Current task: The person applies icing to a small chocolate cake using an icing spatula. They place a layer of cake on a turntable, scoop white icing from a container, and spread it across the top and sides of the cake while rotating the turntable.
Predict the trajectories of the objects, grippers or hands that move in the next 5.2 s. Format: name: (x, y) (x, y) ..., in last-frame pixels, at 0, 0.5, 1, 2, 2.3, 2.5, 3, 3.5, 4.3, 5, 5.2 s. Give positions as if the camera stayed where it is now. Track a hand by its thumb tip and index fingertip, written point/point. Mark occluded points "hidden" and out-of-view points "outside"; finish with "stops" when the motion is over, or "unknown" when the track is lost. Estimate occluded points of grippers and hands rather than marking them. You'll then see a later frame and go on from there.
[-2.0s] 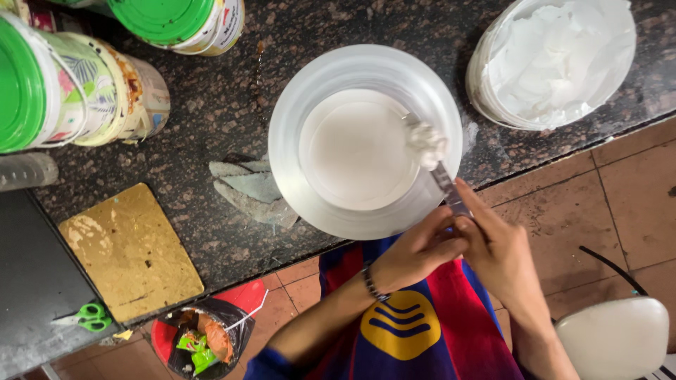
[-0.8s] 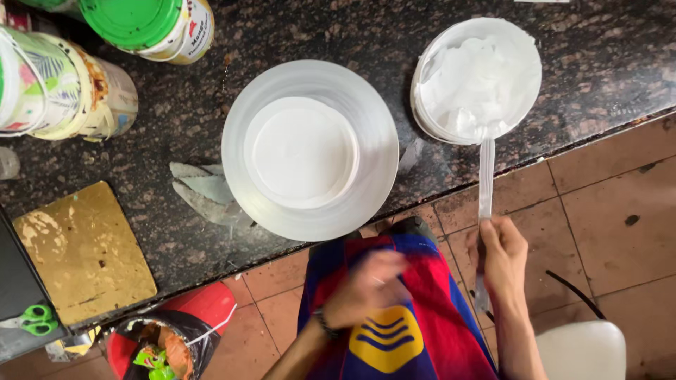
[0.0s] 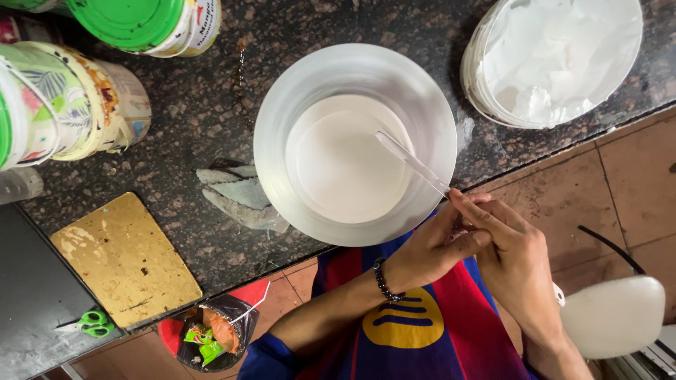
metal icing spatula: (438, 186) (435, 183) (431, 181) (418, 183) (415, 187) (429, 187) (537, 166) (549, 169) (430, 211) (423, 204) (424, 205)
round silver cake turntable: (355, 145) (355, 145) (355, 145) (355, 145) (355, 145) (355, 145) (335, 143) (352, 135) stops
small white-iced cake: (350, 158) (350, 158) (350, 158) (350, 158) (350, 158) (350, 158) (329, 152) (344, 149) stops
left hand: (484, 239)/(488, 199) (479, 231)/(484, 193) (478, 229)/(481, 189) (470, 224)/(474, 189) (462, 225)/(467, 190) (412, 246)/(428, 236) (299, 219)/(304, 206) (341, 234)/(348, 218) (462, 322)/(486, 312) (463, 303)/(477, 296) (463, 304)/(478, 294)
right hand: (483, 235)/(455, 191) (476, 230)/(450, 187) (476, 229)/(446, 184) (466, 220)/(432, 186) (462, 220)/(427, 193) (481, 207)/(460, 179) (530, 197)/(543, 171) (532, 183)/(535, 147) (425, 233)/(428, 165) (419, 225)/(419, 160) (419, 225)/(421, 160)

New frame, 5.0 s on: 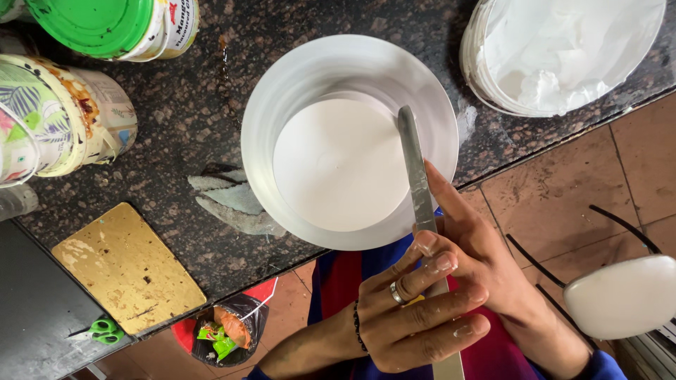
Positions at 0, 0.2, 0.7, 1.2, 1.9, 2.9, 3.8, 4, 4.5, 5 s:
metal icing spatula: (425, 216) (425, 217) (425, 220) (426, 222) (426, 226) (424, 227) (423, 233) (424, 234) (422, 235) (494, 158)
left hand: (469, 323)/(484, 321) (469, 324)/(485, 320) (473, 322)/(485, 315) (470, 320)/(486, 314) (465, 321)/(485, 310) (467, 321)/(486, 308) (471, 316)/(488, 308) (471, 318)/(487, 308) (472, 321)/(488, 308) (443, 278)/(458, 257)
right hand: (420, 239)/(419, 164) (421, 238)/(421, 165) (421, 237)/(417, 167) (422, 239)/(417, 172) (424, 243)/(415, 173) (422, 242)/(413, 177) (424, 246)/(412, 183) (424, 246)/(412, 184) (425, 249)/(410, 188) (492, 174)/(478, 150)

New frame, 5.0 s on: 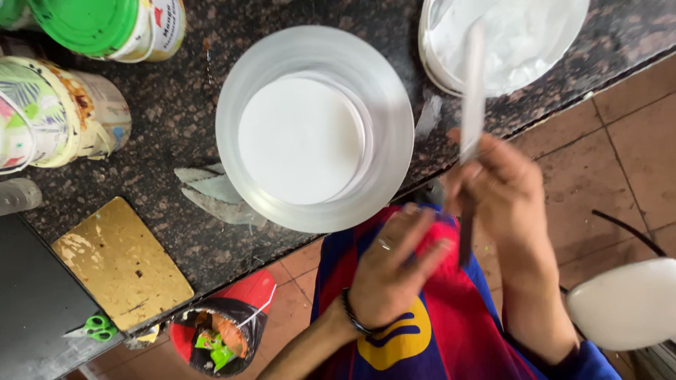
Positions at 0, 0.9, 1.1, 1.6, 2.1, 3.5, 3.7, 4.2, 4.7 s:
metal icing spatula: (470, 148) (428, 167) (413, 166) (411, 159) (489, 101) (597, 29) (625, 21) outside outside
round silver cake turntable: (315, 129) (302, 119) (285, 137) (285, 137) (289, 130) (283, 126) (287, 120) (307, 121) (314, 117)
small white-iced cake: (301, 139) (291, 126) (278, 142) (278, 142) (280, 135) (274, 125) (282, 120) (316, 118) (321, 119)
left hand: (426, 265)/(439, 244) (225, 151)/(240, 144) (409, 253)/(401, 226) (377, 231)/(372, 206) (339, 212)/(347, 202) (331, 201)/(335, 192) (339, 196)/(345, 188) (335, 179)/(346, 162) (359, 178)/(365, 172)
right hand: (468, 163)/(455, 142) (440, 204)/(436, 161) (423, 185)/(412, 139) (424, 183)/(411, 138) (499, 156)/(497, 104) outside/(659, 33) outside/(665, 6) outside outside

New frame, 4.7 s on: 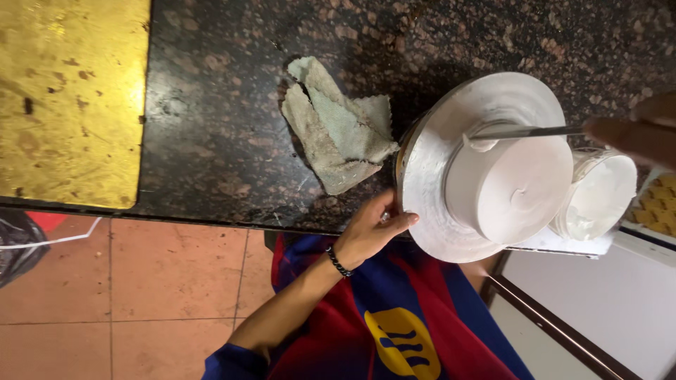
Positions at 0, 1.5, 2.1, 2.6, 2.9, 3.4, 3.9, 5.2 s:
metal icing spatula: (555, 131) (558, 161) (570, 145) outside (620, 246) (602, 249) (565, 133) (576, 134)
round silver cake turntable: (482, 167) (479, 162) (481, 165) (481, 159) (493, 148) (493, 152) (477, 160) (476, 167)
small white-iced cake: (510, 184) (509, 179) (511, 182) (508, 178) (511, 169) (513, 172) (505, 177) (505, 185)
left hand: (417, 219)/(409, 214) (422, 215)/(413, 202) (423, 215)/(415, 209) (414, 240)/(409, 235) (424, 245)/(423, 225) (420, 243)/(417, 218) (414, 231)/(409, 219) (425, 245)/(421, 234)
right hand: (593, 191)/(576, 166) (610, 213)/(577, 179) (624, 207)/(588, 180) outside (656, 286)/(644, 256) (630, 273)/(612, 247) (641, 200)/(614, 166) (614, 208)/(588, 174)

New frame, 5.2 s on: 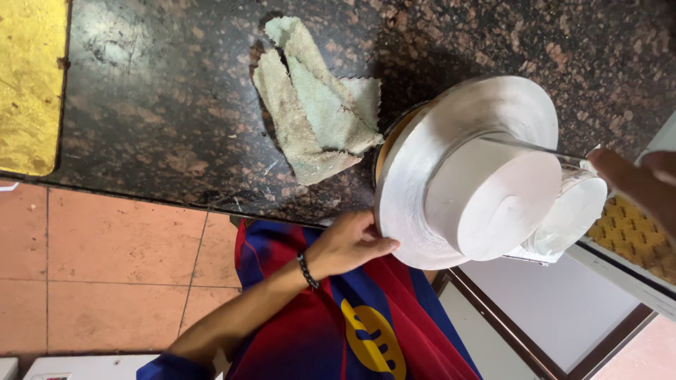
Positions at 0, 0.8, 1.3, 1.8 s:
metal icing spatula: (565, 156) (524, 206) (520, 228) (632, 246)
round silver cake turntable: (467, 172) (466, 172) (475, 173) (448, 167)
small white-iced cake: (493, 196) (494, 194) (506, 197) (468, 187)
left hand: (397, 241)/(394, 228) (396, 207)/(385, 206) (403, 215)/(391, 208) (378, 236)/(379, 217)
right hand: (581, 235)/(566, 198) (567, 245)/(553, 212) (601, 266)/(558, 230) (620, 276)/(611, 245)

